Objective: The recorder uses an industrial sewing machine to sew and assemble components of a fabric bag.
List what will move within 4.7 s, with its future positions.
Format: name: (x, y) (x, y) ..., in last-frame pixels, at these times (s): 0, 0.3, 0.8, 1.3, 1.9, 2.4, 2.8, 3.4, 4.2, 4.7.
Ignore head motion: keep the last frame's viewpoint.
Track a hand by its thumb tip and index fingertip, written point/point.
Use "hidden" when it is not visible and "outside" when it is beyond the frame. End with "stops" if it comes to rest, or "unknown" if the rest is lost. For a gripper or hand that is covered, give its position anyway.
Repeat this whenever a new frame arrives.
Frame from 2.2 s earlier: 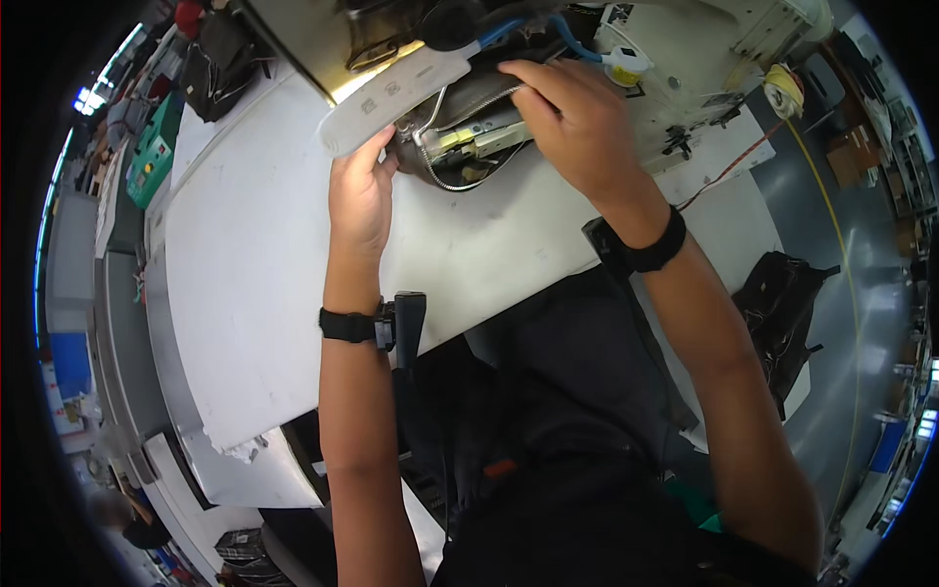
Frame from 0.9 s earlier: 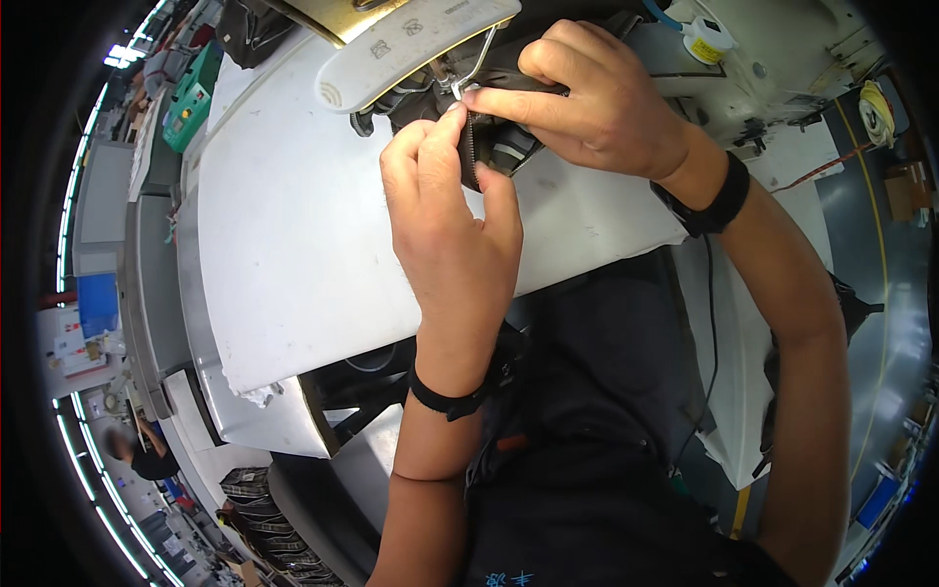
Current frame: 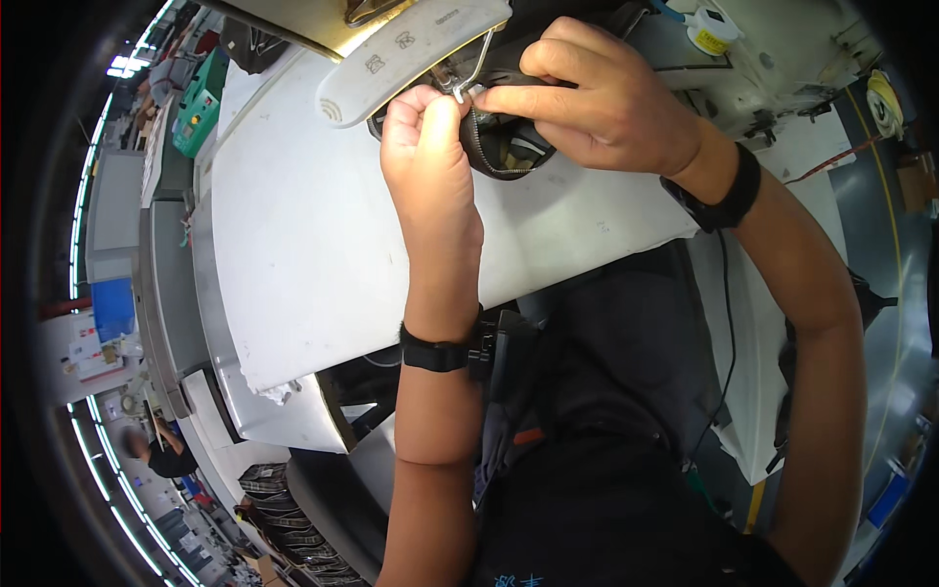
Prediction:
dark olive zippered bag with plaid lining: (484, 125) (491, 120) (485, 122) (480, 121) (493, 101) (489, 96) (479, 124) (475, 133) (477, 140) (468, 144)
left hand: (450, 94)/(451, 87) (461, 111)/(444, 96) (476, 113)/(451, 98) (473, 107)/(448, 91) (461, 85)/(453, 95) (461, 85)/(451, 97) (452, 118)/(448, 108) (450, 108)/(452, 106) (464, 125)/(443, 101) (455, 121)/(443, 99)
right hand: (539, 110)/(500, 107) (547, 105)/(500, 95) (509, 76)/(501, 70) (489, 69)/(510, 65) (488, 65)/(516, 59) (477, 149)/(475, 143) (482, 148)/(479, 149) (485, 139)/(471, 153) (479, 177)/(493, 192) (474, 177)/(492, 198)

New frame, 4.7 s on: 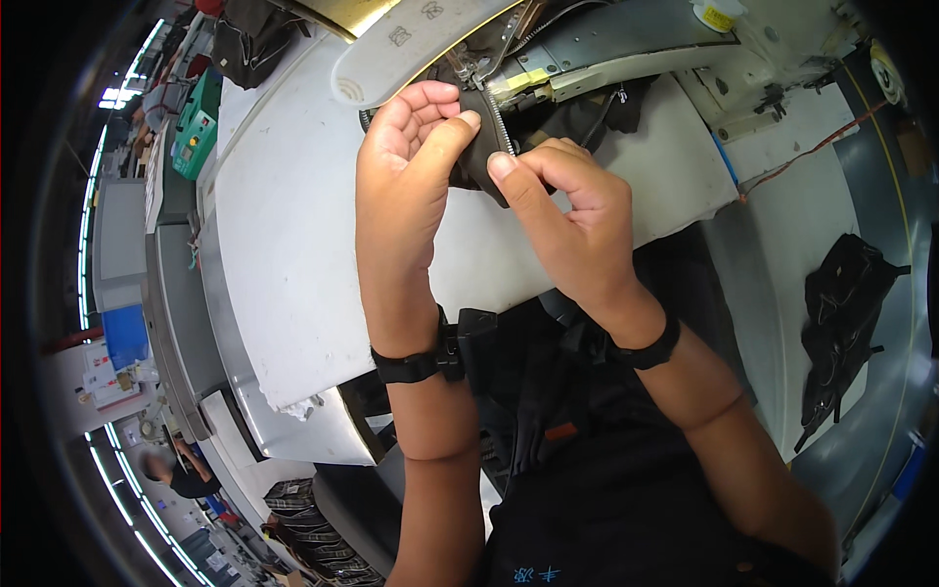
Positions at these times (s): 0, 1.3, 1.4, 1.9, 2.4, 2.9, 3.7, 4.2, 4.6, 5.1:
dark olive zippered bag with plaid lining: (484, 135) (492, 124) (477, 120) (485, 157) (492, 252) (513, 246) (567, 297) (514, 218) (523, 225) (511, 228)
left hand: (468, 113)/(452, 91) (477, 120)/(428, 102) (460, 168)/(409, 144) (421, 167)/(405, 135) (380, 306)/(363, 225) (517, 321)/(518, 281) (561, 265)/(599, 235) (570, 286)/(533, 243) (563, 251)/(525, 234) (541, 254)/(527, 241)
right hand: (495, 168)/(513, 189) (514, 182)/(535, 150) (521, 180)/(544, 148) (441, 228)/(459, 178) (522, 314)/(574, 290) (575, 314)/(588, 297) (584, 330)/(603, 300) (565, 242)/(550, 212) (568, 242)/(549, 214) (576, 250)/(560, 234)

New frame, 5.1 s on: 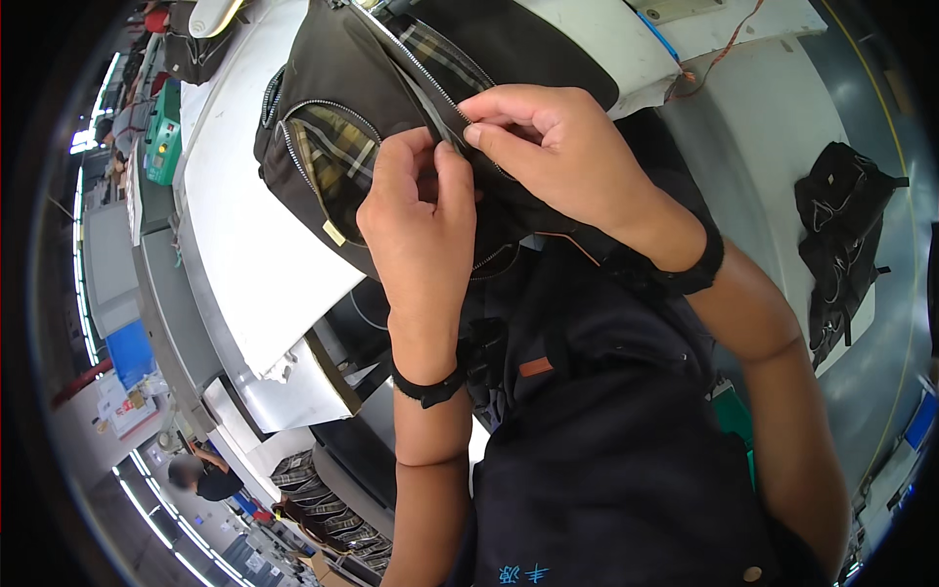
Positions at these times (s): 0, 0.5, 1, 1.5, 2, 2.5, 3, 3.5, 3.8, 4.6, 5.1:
dark olive zippered bag with plaid lining: (411, 125) (397, 126) (442, 127) (440, 163) (437, 169) (430, 178) (436, 171) (399, 136) (398, 121) (378, 132) (370, 124)
left hand: (448, 145)/(438, 138) (457, 144)/(445, 133) (422, 135)/(409, 114) (438, 70)/(482, 35) (424, 85)/(429, 67) (417, 93)/(420, 82) (400, 88)/(410, 62) (394, 176)/(375, 193) (398, 157)/(387, 171) (325, 193)/(335, 214) (335, 210)/(334, 230)
right hand: (479, 131)/(464, 121) (484, 128)/(470, 108) (484, 130)/(472, 113) (483, 131)/(472, 113) (492, 125)/(480, 107) (459, 86)/(471, 105) (440, 113)/(450, 112) (445, 111)/(458, 121) (455, 103)/(456, 114) (428, 120)/(438, 142) (433, 139)/(450, 157)

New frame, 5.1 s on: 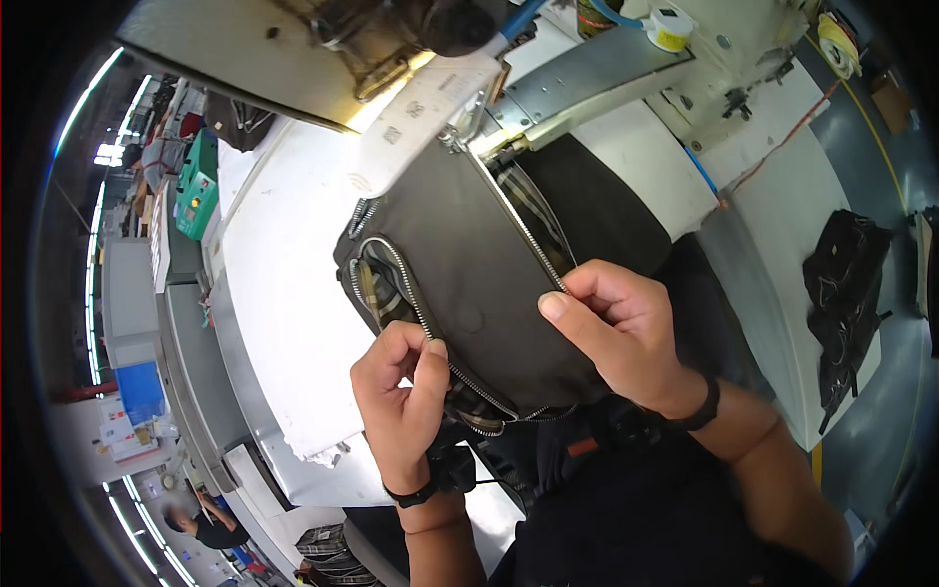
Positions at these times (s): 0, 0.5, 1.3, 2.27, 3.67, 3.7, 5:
dark olive zippered bag with plaid lining: (477, 271) (485, 269) (472, 272) (466, 248) (481, 252) (479, 251) (492, 263)
left hand: (436, 342)/(434, 359) (439, 333)/(445, 348) (442, 343)/(436, 359) (387, 235)/(398, 249) (499, 360)/(503, 325) (515, 359)/(536, 324) (515, 321)/(556, 314)
right hand: (548, 303)/(556, 315) (550, 304)/(557, 313) (549, 298)/(563, 314) (478, 180)/(483, 203) (528, 294)/(539, 276) (533, 289)/(537, 279) (522, 253)/(509, 257)

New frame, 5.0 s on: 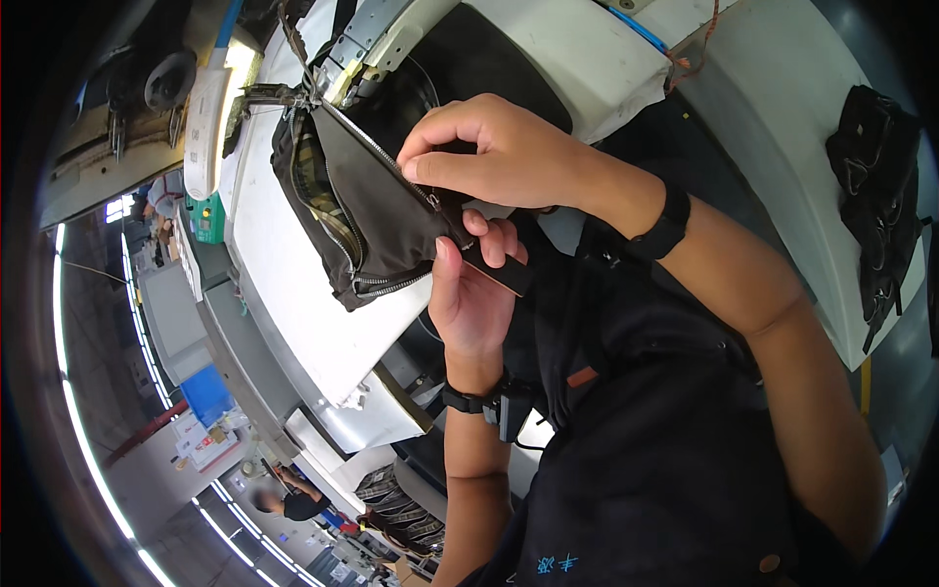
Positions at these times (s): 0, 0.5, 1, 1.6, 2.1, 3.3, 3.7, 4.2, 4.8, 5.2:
left hand: (427, 241)/(475, 224) (434, 243)/(479, 227) (441, 232)/(483, 217) (446, 227)/(485, 214) (447, 231)/(476, 196) (449, 239)/(477, 199) (454, 241)/(478, 209) (444, 244)/(467, 202) (462, 238)/(499, 229) (478, 297)/(427, 271)
right hand: (414, 172)/(415, 179) (378, 154)/(404, 163) (364, 152)/(396, 163) (422, 193)/(442, 180) (451, 190)/(441, 186) (422, 224)/(434, 203) (424, 219)/(440, 205) (421, 239)/(431, 207) (428, 213)/(439, 201) (430, 207)/(447, 196)

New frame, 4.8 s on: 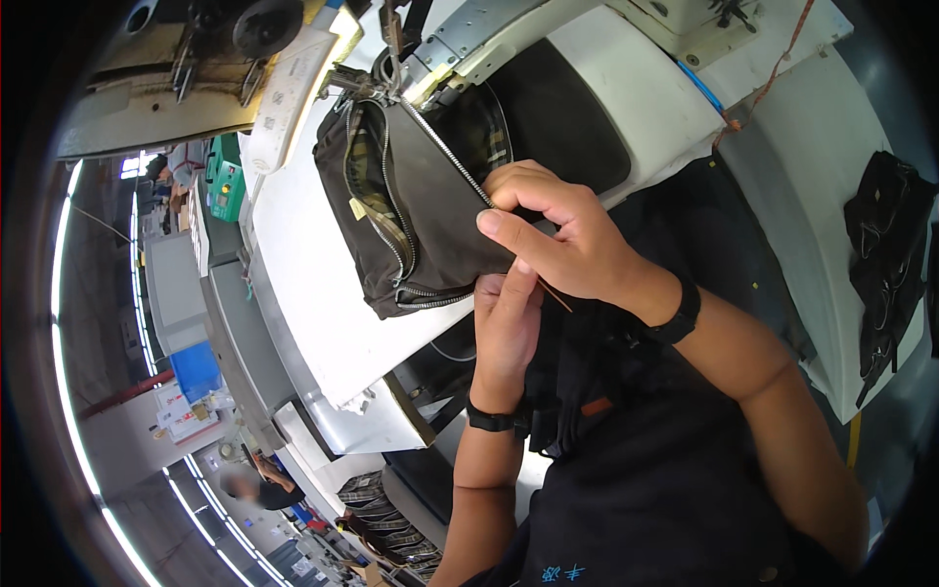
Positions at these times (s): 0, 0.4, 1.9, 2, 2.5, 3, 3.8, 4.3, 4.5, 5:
dark olive zippered bag with plaid lining: (433, 198) (434, 197) (397, 164) (393, 164) (402, 138) (427, 143) (435, 148) (455, 130) (456, 125) (469, 116)
left hand: (512, 262)/(547, 258) (527, 323)/(487, 291) (439, 191)/(418, 134) (436, 185)/(414, 132) (433, 179)/(419, 142) (431, 174)/(422, 152) (410, 163)/(405, 130) (422, 158)/(418, 123) stops
right hand: (489, 232)/(500, 223) (493, 228)/(510, 219) (439, 136)/(457, 148) (438, 134)/(459, 145) (444, 109)/(477, 134) (480, 133)/(477, 122) (478, 121)/(478, 111) (464, 75)/(487, 71) (461, 67)/(477, 63) (458, 65)/(487, 51)

